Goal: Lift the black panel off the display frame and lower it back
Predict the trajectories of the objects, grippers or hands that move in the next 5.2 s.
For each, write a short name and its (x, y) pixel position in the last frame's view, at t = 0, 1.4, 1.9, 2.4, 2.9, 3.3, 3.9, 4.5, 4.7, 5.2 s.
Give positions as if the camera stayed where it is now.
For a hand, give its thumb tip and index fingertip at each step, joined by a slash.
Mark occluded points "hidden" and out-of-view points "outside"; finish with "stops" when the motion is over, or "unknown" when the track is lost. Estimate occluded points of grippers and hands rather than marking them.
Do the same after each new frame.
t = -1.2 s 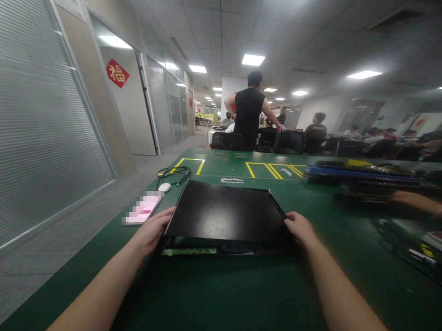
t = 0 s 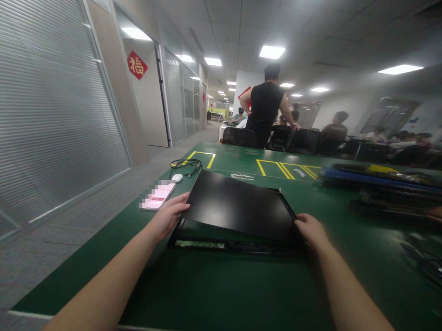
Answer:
flat black panel: (238, 204) (244, 196) (270, 198) (325, 199) (327, 204) (325, 204) (321, 204) stops
left hand: (192, 205)/(197, 195) (177, 197)/(184, 187) (195, 203)/(194, 197) (203, 225)/(202, 209) (202, 226)/(200, 213) stops
right hand: (296, 221)/(294, 218) (308, 201)/(297, 206) (319, 204)/(308, 202) (338, 212)/(343, 211) (339, 218)/(344, 218) (331, 218)/(336, 218) (327, 222)/(333, 221) (324, 223)/(331, 221) unknown

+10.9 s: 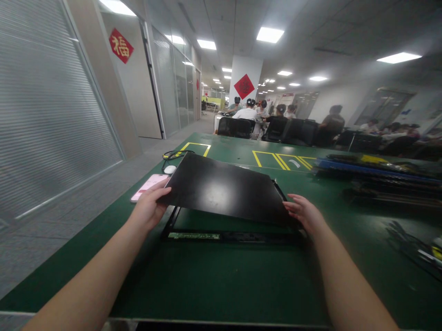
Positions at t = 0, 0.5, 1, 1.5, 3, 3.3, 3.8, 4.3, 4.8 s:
flat black panel: (225, 188) (231, 194) (233, 195) (233, 196) (233, 197) stops
left hand: (173, 189)/(177, 179) (181, 194)/(183, 184) (181, 195)/(183, 185) (183, 196)/(185, 186) (183, 198)/(185, 189) (183, 200)/(184, 192) (185, 203)/(184, 196) (184, 204)/(187, 193) (185, 202)/(186, 192)
right hand: (292, 200)/(288, 197) (295, 200)/(293, 201) (294, 201)/(293, 202) (295, 201)/(294, 203) (293, 204)/(290, 206) stops

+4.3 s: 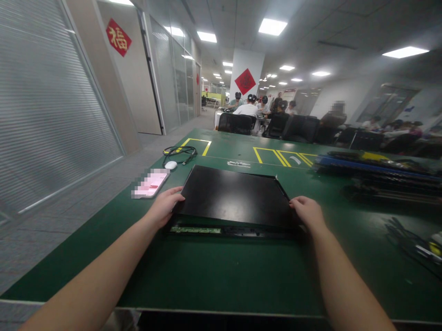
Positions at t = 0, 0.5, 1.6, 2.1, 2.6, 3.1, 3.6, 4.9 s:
left hand: (186, 199)/(189, 188) (186, 197)/(187, 188) (187, 197)/(187, 189) (186, 195)/(188, 185) (186, 196)/(187, 192) (184, 201)/(187, 199) (185, 202)/(187, 199) (190, 223)/(194, 203)

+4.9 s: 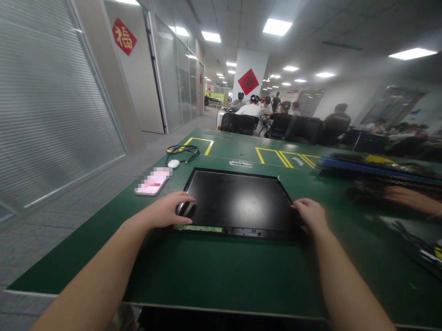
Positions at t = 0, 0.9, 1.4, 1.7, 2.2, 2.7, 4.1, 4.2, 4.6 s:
left hand: (191, 221)/(196, 202) (185, 221)/(194, 204) (186, 219)/(195, 206) (185, 220)/(194, 205) (188, 202)/(188, 196) (192, 222)/(195, 198) (193, 223)/(195, 197) (193, 222)/(196, 197) (194, 222)/(197, 201)
right hand: (296, 204)/(293, 205) (296, 204)/(292, 206) (296, 204)/(293, 206) (296, 204)/(293, 206) (296, 205)/(293, 206) (296, 204)/(293, 205) (286, 227)/(285, 195) stops

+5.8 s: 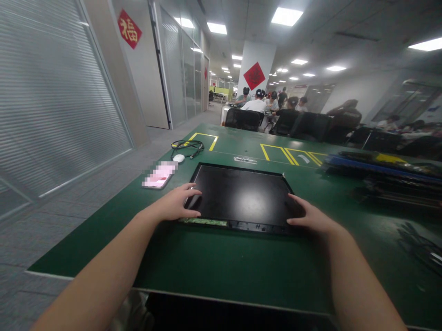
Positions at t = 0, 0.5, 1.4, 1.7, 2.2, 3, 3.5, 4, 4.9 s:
left hand: (200, 213)/(202, 196) (184, 193)/(184, 190) (185, 197)/(185, 200) (185, 197)/(184, 201) (183, 197)/(183, 201) (184, 194)/(186, 194) (189, 185)/(189, 180) stops
right hand: (289, 217)/(288, 194) (297, 208)/(291, 204) (300, 212)/(293, 202) (299, 212)/(292, 201) stops

